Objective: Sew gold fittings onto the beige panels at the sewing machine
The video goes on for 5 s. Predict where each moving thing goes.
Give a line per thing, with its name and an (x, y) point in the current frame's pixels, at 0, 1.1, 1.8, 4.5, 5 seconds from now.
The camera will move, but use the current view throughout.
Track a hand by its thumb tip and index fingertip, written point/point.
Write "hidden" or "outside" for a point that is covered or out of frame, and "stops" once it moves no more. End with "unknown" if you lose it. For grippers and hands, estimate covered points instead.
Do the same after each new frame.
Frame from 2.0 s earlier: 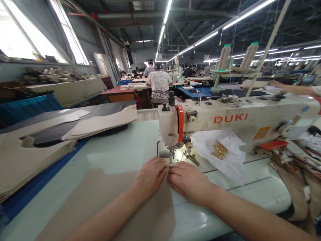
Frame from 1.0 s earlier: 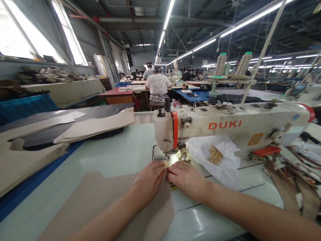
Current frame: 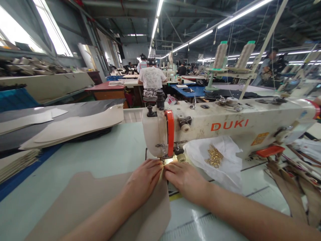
beige panel: (110, 209) (109, 220) (107, 220) hidden (70, 125)
right hand: (167, 181)/(167, 180) (167, 187)/(167, 186) (166, 185)/(168, 184) (167, 189)/(168, 196) (168, 186)/(166, 191)

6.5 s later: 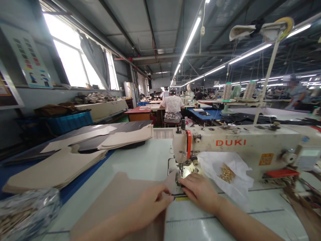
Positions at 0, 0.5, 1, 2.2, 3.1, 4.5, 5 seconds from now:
beige panel: (125, 204) (131, 207) (130, 212) (142, 214) (146, 184) (148, 186) (136, 196)
small gold fitting: hidden hidden hidden hidden hidden (217, 162) (188, 177)
left hand: (168, 196)/(170, 197) (151, 215)/(155, 191) unknown
right hand: (184, 188)/(179, 184) (175, 215)/(168, 198) (176, 206)/(168, 193) (180, 209)/(173, 199) (208, 171)/(205, 172) (219, 164)/(216, 163) (189, 178)/(189, 178)

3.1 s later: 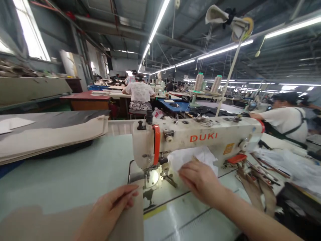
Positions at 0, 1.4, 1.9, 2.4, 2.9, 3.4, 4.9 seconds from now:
beige panel: (80, 224) (88, 222) outside outside stops
small gold fitting: hidden (189, 160) (156, 190) (143, 196) (144, 192) (142, 193) (137, 200)
small beige fabric tab: hidden hidden (140, 194) (139, 197) (140, 195) (138, 196) (133, 201)
left hand: (132, 194)/(138, 189) (134, 188)/(137, 184) (136, 200)/(140, 201) (136, 201)/(140, 201) (138, 199)/(139, 204) (141, 200)/(142, 205) (131, 205)/(134, 205)
right hand: (181, 175)/(178, 176) (192, 162)/(188, 161) (157, 192)/(158, 190) (146, 196)/(144, 194) (148, 195)/(142, 192) (150, 194)/(139, 200) (136, 209)/(138, 198)

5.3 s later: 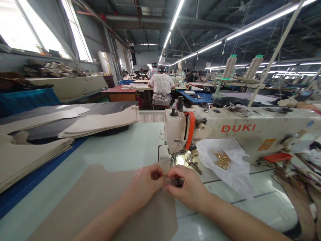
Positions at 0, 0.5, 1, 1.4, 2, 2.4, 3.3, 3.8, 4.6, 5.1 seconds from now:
beige panel: (116, 204) (116, 204) (116, 204) (116, 204) (116, 204) (114, 212) (111, 224) (115, 219) (112, 215) (113, 215)
small gold fitting: (167, 178) (170, 174) (170, 174) (170, 175) (171, 176) (172, 173) hidden hidden hidden hidden
small beige fabric tab: (165, 177) (167, 174) (167, 174) (168, 175) (168, 176) (168, 174) (170, 172) hidden hidden hidden
left hand: (161, 180)/(163, 181) (167, 175)/(164, 177) (168, 174)/(164, 175) (165, 175)/(164, 176) (167, 175)/(165, 176) (162, 191)/(163, 169) (167, 177)/(169, 184) (168, 177)/(171, 182) (170, 178)/(170, 184) (172, 177)/(171, 184)
right hand: (168, 187)/(169, 183) (171, 176)/(172, 178) (170, 175)/(172, 177) (172, 175)/(170, 176) (174, 175)/(173, 181) (174, 176)/(172, 180) (172, 175)/(173, 179) (182, 204)/(181, 203) (173, 201)/(174, 203) (173, 202)/(173, 202)

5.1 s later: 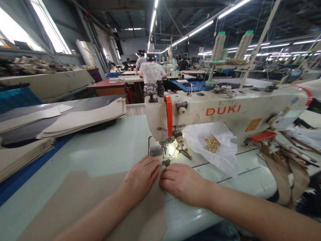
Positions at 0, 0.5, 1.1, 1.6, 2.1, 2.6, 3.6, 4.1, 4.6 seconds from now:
beige panel: (101, 208) (102, 209) (103, 210) (101, 207) (117, 182) (120, 176) (120, 186) (119, 182) (120, 180)
left hand: (160, 166)/(160, 172) (159, 166)/(160, 172) (159, 166)/(161, 172) (159, 166)/(163, 169) (163, 153)/(166, 155) (164, 151)/(166, 153) (163, 158)/(166, 158) (164, 155)/(166, 157) (163, 154)/(165, 156)
right hand: (162, 188)/(163, 188) (161, 187)/(163, 186) (161, 182)/(164, 181) (162, 180)/(162, 178) (167, 164)/(166, 163) (167, 160)/(166, 160) (166, 169)/(166, 168) (166, 167)/(166, 166) (165, 164)/(164, 164)

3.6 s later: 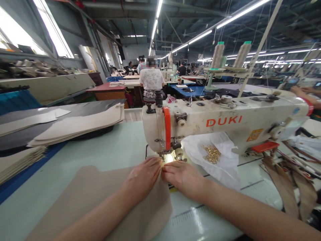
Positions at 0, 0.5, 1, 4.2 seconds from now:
beige panel: (113, 204) (111, 199) (112, 197) (90, 123)
beige panel: (11, 163) (11, 163) (11, 163) (84, 212)
left hand: (161, 170)/(164, 170) (162, 167)/(164, 168) (161, 165)/(163, 166) (138, 203)/(139, 183)
right hand: (165, 182)/(164, 180) (164, 180)/(164, 178) (164, 177)/(162, 176) (165, 196)/(156, 191)

